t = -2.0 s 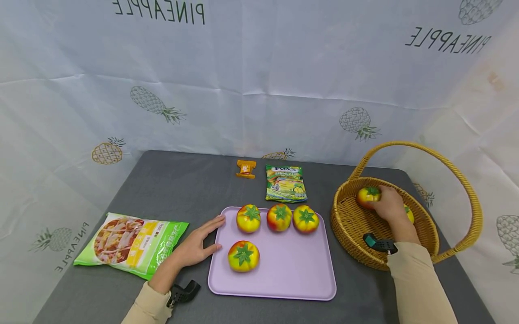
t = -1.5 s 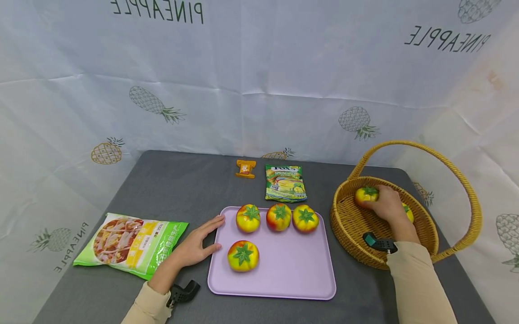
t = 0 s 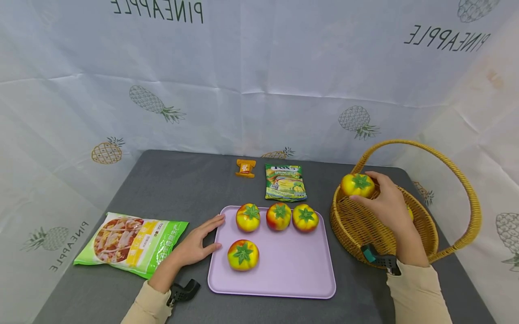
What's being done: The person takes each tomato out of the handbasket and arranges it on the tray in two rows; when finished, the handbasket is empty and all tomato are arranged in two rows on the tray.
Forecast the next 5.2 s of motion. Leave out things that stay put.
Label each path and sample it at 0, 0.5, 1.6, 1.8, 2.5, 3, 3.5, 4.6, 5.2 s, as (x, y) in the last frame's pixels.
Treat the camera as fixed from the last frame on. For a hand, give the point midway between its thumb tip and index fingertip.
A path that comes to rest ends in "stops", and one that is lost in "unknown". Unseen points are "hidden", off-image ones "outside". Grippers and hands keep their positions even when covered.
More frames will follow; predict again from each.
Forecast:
yellow-red tomato: (358, 186) (325, 210) (280, 253) stops
right hand: (362, 185) (327, 210) (280, 254) (280, 253) (280, 252) (284, 250) (318, 234) (382, 177) (394, 189)

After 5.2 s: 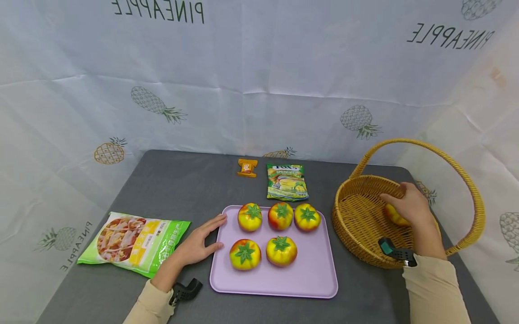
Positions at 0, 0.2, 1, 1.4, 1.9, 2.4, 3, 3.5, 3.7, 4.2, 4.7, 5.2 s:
yellow-red tomato: (398, 213) (398, 213) (396, 212) (395, 210) (393, 210) (391, 203) (375, 190) (358, 194) (351, 201) (330, 225) (316, 247) (315, 252)
right hand: (396, 188) (398, 192) (398, 206) (398, 210) (398, 211) (393, 202) (375, 187) (357, 191) (350, 198) (327, 225) (313, 246) (310, 251)

